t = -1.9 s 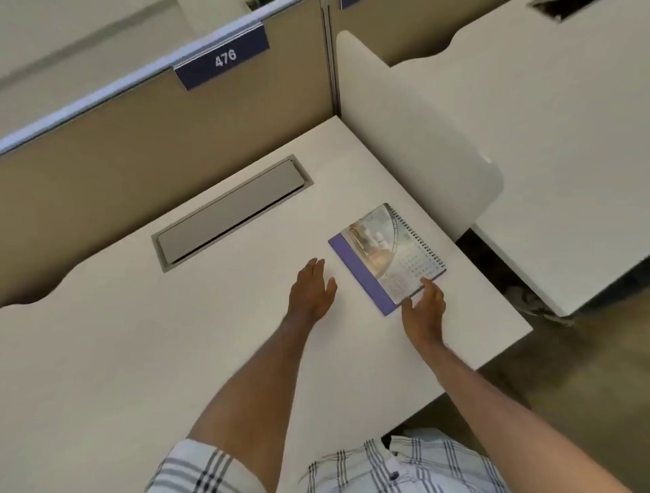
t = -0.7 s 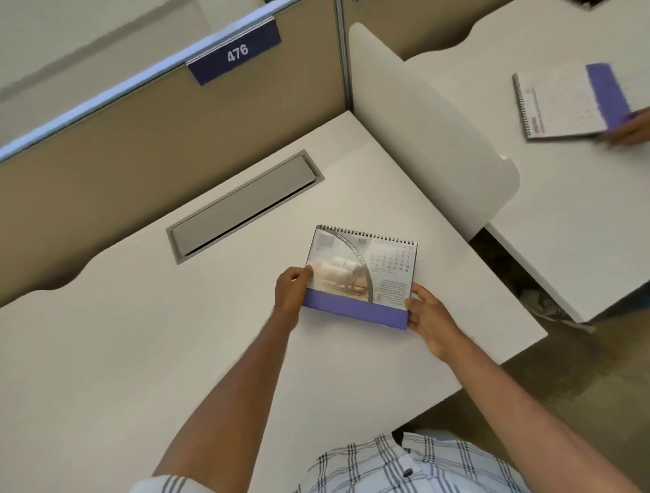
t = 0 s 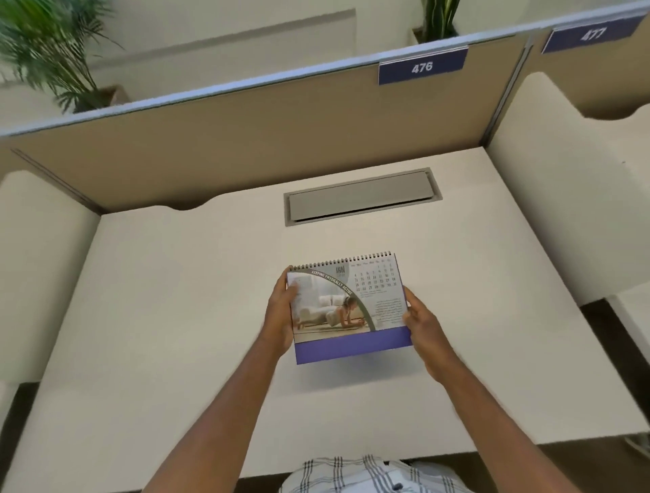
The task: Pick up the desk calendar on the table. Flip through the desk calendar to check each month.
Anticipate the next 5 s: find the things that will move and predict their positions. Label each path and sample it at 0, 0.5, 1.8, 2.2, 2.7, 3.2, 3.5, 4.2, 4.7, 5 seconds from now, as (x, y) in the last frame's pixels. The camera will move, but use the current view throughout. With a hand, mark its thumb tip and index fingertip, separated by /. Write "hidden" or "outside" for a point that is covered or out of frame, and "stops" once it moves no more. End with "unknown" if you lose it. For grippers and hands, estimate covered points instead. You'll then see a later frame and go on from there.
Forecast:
spiral desk calendar with purple base: (348, 308) (298, 310) (269, 324) (268, 330) (277, 333) (271, 328) (272, 330) (270, 322) stops
left hand: (297, 285)/(297, 273) (250, 288)/(258, 280) (218, 295)/(241, 291) (218, 295)/(242, 298) (226, 292)/(247, 302) (222, 292)/(240, 296) (223, 296)/(243, 300) (215, 297)/(235, 296) (212, 298)/(237, 294) (216, 302)/(237, 298)
right hand: (405, 316)/(397, 290) (350, 335)/(358, 296) (307, 259)/(312, 257) (313, 255)/(318, 266) (326, 250)/(329, 257) (327, 276)/(313, 292) (325, 284)/(311, 299) (322, 331)/(333, 305) (322, 325)/(330, 316) (325, 315)/(328, 306)

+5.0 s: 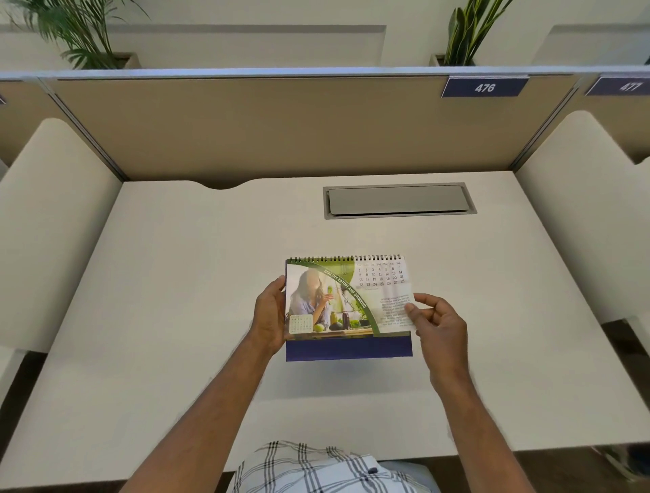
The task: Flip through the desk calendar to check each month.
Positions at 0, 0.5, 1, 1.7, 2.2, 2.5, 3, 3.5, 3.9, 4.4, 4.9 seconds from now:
left hand: (285, 281)/(305, 280) (298, 286)/(313, 283) (296, 275)/(309, 280) (291, 273)/(300, 276) (284, 274)/(298, 279) (283, 275)/(298, 278) (285, 278)/(299, 280) (287, 279)/(301, 282) (287, 277)/(305, 277) (283, 280)/(309, 280) (283, 287)/(307, 291)
right hand: (412, 303)/(417, 294) (414, 284)/(419, 259) (408, 254)/(414, 259) (410, 259)/(393, 275) (417, 279)/(408, 281) (396, 314)/(404, 292) (401, 316)/(403, 296) (402, 313)/(410, 302) (406, 310)/(411, 305) (410, 297)/(407, 296) (397, 288)/(413, 269)

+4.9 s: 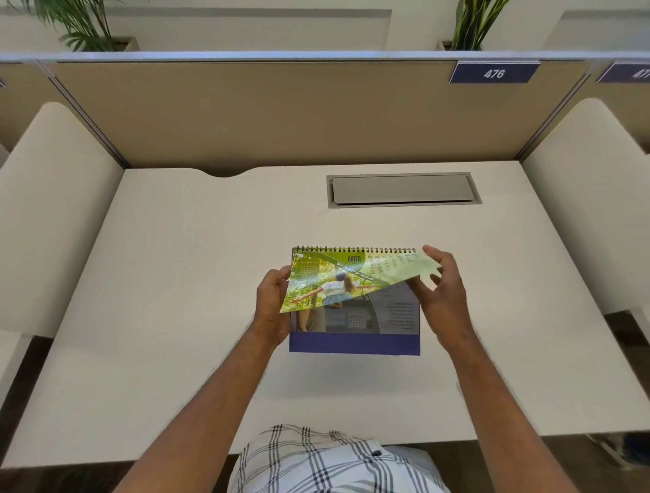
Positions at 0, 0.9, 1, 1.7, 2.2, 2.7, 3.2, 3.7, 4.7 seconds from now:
right hand: (403, 276)/(418, 256) (418, 248)/(418, 247) (416, 248)/(408, 253) (419, 275)/(420, 269) (404, 306)/(408, 283) (408, 304)/(411, 284) (407, 296)/(417, 290) (416, 289)/(419, 289) (407, 255)/(412, 249)

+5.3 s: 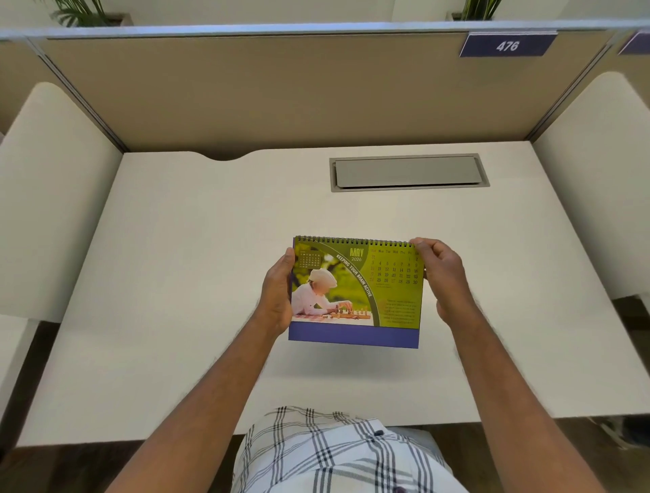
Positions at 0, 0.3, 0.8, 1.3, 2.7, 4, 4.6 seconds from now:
right hand: (417, 241)/(409, 246) (413, 251)/(404, 264) (418, 267)/(423, 257) (401, 295)/(410, 274) (434, 276)/(422, 259) (411, 256)/(398, 261) (400, 295)/(403, 298)

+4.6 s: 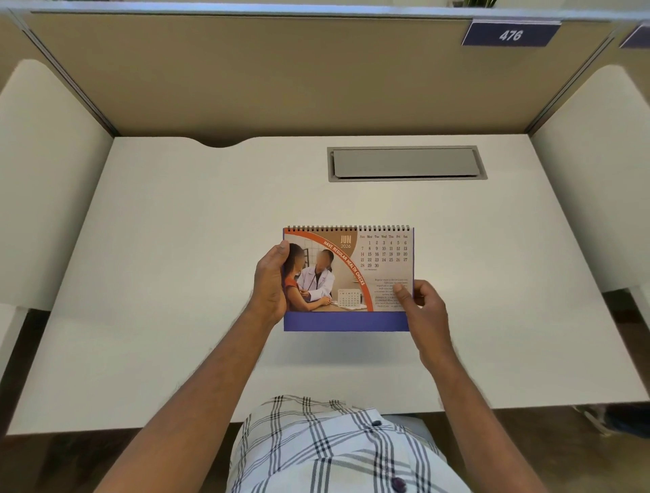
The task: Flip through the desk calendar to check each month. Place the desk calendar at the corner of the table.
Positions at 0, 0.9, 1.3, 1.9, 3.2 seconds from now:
spiral desk calendar with purple base: (348, 278) (357, 283) (305, 245) (181, 172) (133, 142)
left hand: (286, 244)/(301, 246) (286, 249)/(290, 242) (230, 216)/(234, 215) (110, 155)/(110, 149) (72, 143)/(66, 136)
right hand: (399, 285)/(401, 288) (416, 303)/(408, 294) (366, 256)/(354, 250) (233, 179)/(222, 168) (176, 137)/(177, 133)

